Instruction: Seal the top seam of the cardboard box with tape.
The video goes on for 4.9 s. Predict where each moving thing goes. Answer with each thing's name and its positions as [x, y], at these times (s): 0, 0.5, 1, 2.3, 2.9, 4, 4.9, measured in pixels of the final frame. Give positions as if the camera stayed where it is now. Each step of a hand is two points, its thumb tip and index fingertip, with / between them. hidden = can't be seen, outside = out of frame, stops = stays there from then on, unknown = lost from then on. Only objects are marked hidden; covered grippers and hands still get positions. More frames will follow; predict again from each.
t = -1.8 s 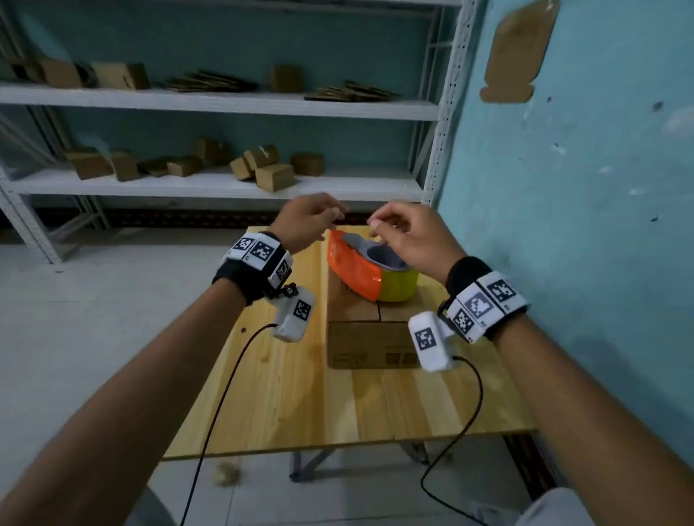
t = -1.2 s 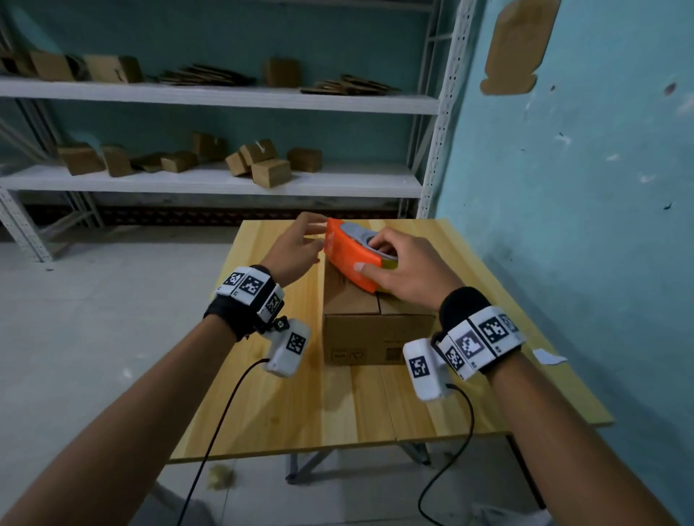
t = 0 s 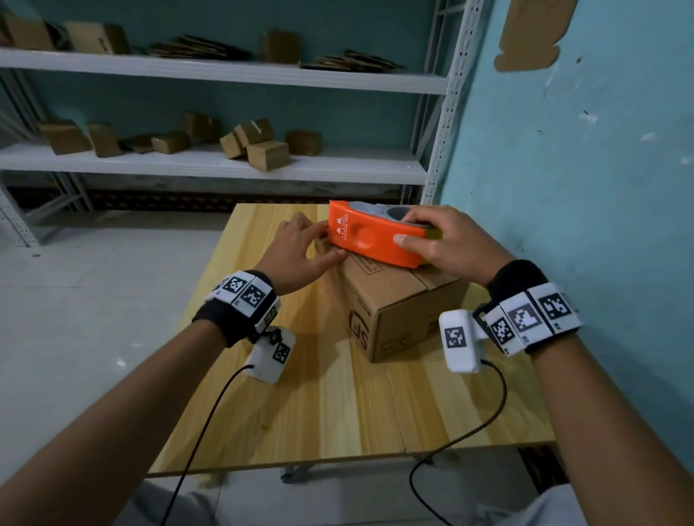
orange tape dispenser: [381, 232] [387, 234] [395, 226] [413, 210] [398, 223] [393, 222] [398, 217]
left hand: [345, 250]/[334, 223] [345, 258]/[337, 242] [356, 267]/[341, 216] [374, 277]/[342, 247] [369, 275]/[345, 232] [327, 205]/[347, 242] [328, 211]/[337, 238]
right hand: [388, 238]/[391, 229] [396, 246]/[404, 231] [411, 237]/[412, 224] [425, 168]/[422, 194] [395, 183]/[401, 205] [391, 183]/[398, 205] [397, 172]/[408, 195]

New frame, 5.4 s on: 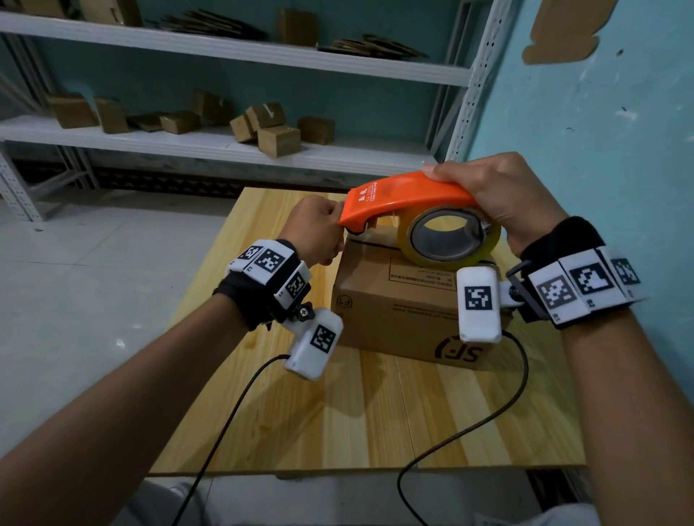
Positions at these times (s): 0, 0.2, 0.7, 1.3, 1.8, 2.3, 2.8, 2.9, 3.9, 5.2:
orange tape dispenser: [425, 210] [425, 211] [447, 209] [455, 215] [458, 220] [450, 227] stops
left hand: [347, 200]/[348, 232] [346, 198]/[344, 231] [333, 198]/[323, 237] [324, 202]/[313, 240] [319, 205]/[312, 241] [319, 220]/[311, 256] [321, 227]/[316, 261] [322, 230]/[317, 262] [333, 242]/[327, 276] [339, 255]/[336, 283]
right hand: [427, 160]/[436, 192] [427, 160]/[440, 194] [448, 157]/[460, 188] [452, 163]/[461, 190] [452, 173]/[460, 197] [437, 179]/[452, 209] [434, 181]/[458, 211] [434, 181]/[456, 212] [432, 180]/[450, 209] [431, 181]/[449, 208]

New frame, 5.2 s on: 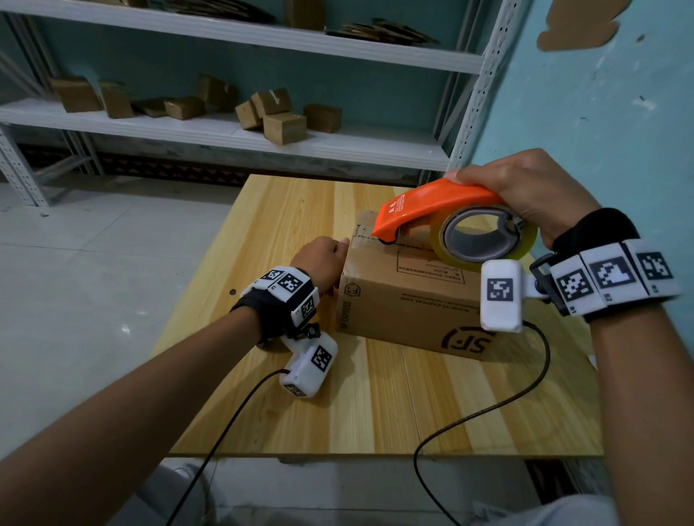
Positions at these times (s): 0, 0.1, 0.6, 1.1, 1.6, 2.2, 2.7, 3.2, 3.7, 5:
orange tape dispenser: [459, 216] [459, 216] [458, 217] [458, 217] [457, 216] [459, 218] [463, 218] [459, 218] [408, 215] [395, 213]
left hand: [346, 243]/[343, 271] [346, 243]/[342, 270] [346, 241]/[343, 269] [347, 246]/[340, 256] [349, 186]/[345, 193] [360, 209]/[390, 236] [370, 194]/[369, 195] [373, 217]/[374, 203] [333, 217]/[345, 206] [336, 217]/[339, 210]
right hand: [444, 167]/[461, 196] [445, 165]/[461, 196] [445, 166]/[460, 197] [443, 166]/[461, 196] [443, 165]/[464, 196] [444, 168]/[465, 199] [449, 169]/[463, 196] [442, 169]/[459, 198] [393, 164]/[414, 191] [376, 163]/[407, 191]

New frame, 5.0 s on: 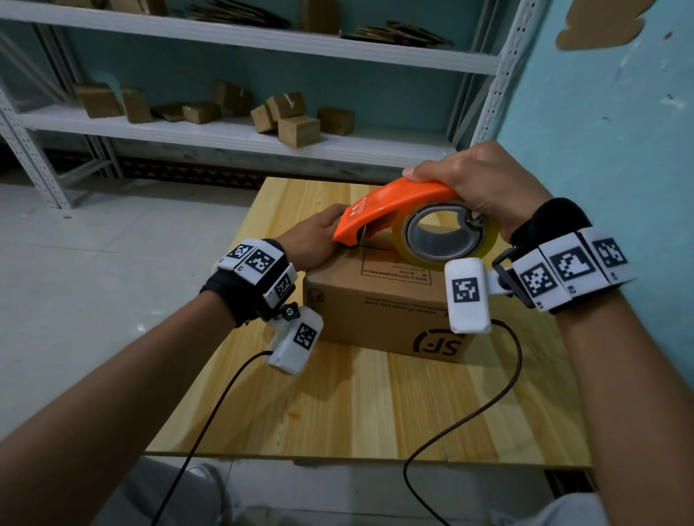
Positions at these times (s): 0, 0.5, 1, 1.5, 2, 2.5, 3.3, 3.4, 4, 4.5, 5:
orange tape dispenser: [420, 215] [427, 216] [433, 217] [462, 219] [487, 224] [490, 224] [466, 221] stops
left hand: [357, 219]/[359, 212] [361, 220]/[365, 214] [364, 221]/[368, 218] [364, 219]/[366, 214] [366, 220]/[368, 215] [365, 218]/[376, 215] [370, 228]/[362, 210] [366, 229]/[359, 210] [374, 233]/[374, 207] [380, 247]/[388, 209] [381, 244]/[392, 205]
right hand: [401, 165]/[432, 193] [404, 167]/[433, 196] [414, 169]/[434, 199] [440, 169]/[461, 197] [472, 175]/[486, 204] [482, 173]/[489, 200] [458, 168]/[467, 194] [456, 169]/[466, 196] [452, 169]/[460, 195] [447, 172]/[465, 204] [451, 168]/[460, 193]

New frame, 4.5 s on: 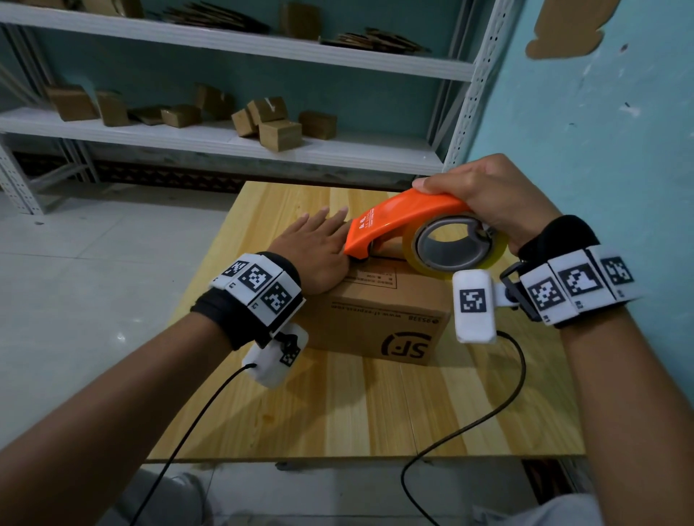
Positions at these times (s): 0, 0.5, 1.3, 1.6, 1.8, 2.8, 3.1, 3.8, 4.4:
orange tape dispenser: [429, 226] [431, 224] [430, 226] [431, 227] [431, 227] [450, 233] [464, 237] [495, 244] [502, 239]
left hand: [353, 249]/[361, 212] [354, 246]/[365, 208] [353, 250]/[361, 211] [356, 249]/[361, 211] [355, 250]/[362, 212] [360, 243]/[360, 217] [361, 243]/[360, 216] [362, 241]/[364, 215] [388, 243]/[389, 220]
right hand: [413, 176]/[432, 207] [416, 172]/[428, 196] [407, 176]/[423, 200] [409, 179]/[426, 201] [410, 179]/[429, 202] [435, 184]/[455, 210] [453, 191]/[473, 221] [491, 198]/[491, 221] [504, 190]/[499, 212]

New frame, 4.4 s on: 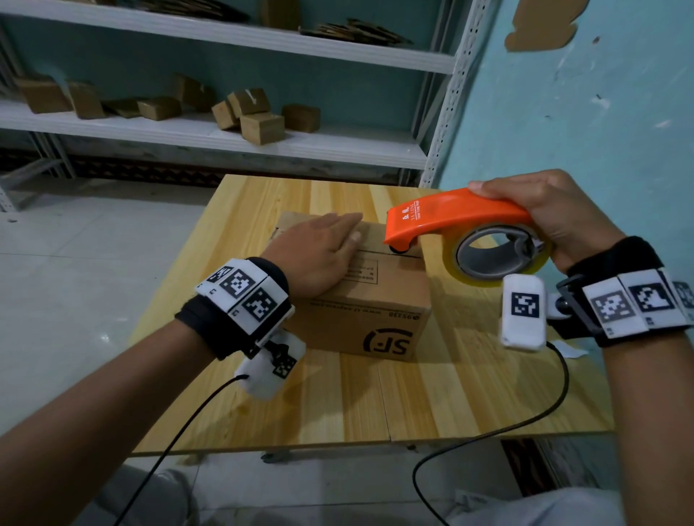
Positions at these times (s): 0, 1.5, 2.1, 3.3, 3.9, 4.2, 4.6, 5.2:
orange tape dispenser: [471, 228] [470, 237] [471, 231] [465, 235] [448, 234] [446, 235] [446, 245] [433, 250]
cardboard box with SF logo: [343, 287] [343, 287] [343, 287] [343, 287] [325, 277] [324, 276] [323, 275] [316, 274]
left hand: [361, 233]/[363, 210] [380, 251]/[393, 224] [385, 261]/[398, 233] [426, 304]/[403, 224] [408, 298]/[386, 229] [420, 300]/[381, 226] [414, 298]/[379, 230] [399, 298]/[376, 227]
right hand: [470, 179]/[468, 201] [466, 192]/[468, 215] [471, 184]/[471, 205] [465, 187]/[466, 207] [449, 188]/[450, 208] [448, 191]/[445, 217] [447, 201]/[452, 227] [414, 210]/[438, 241]

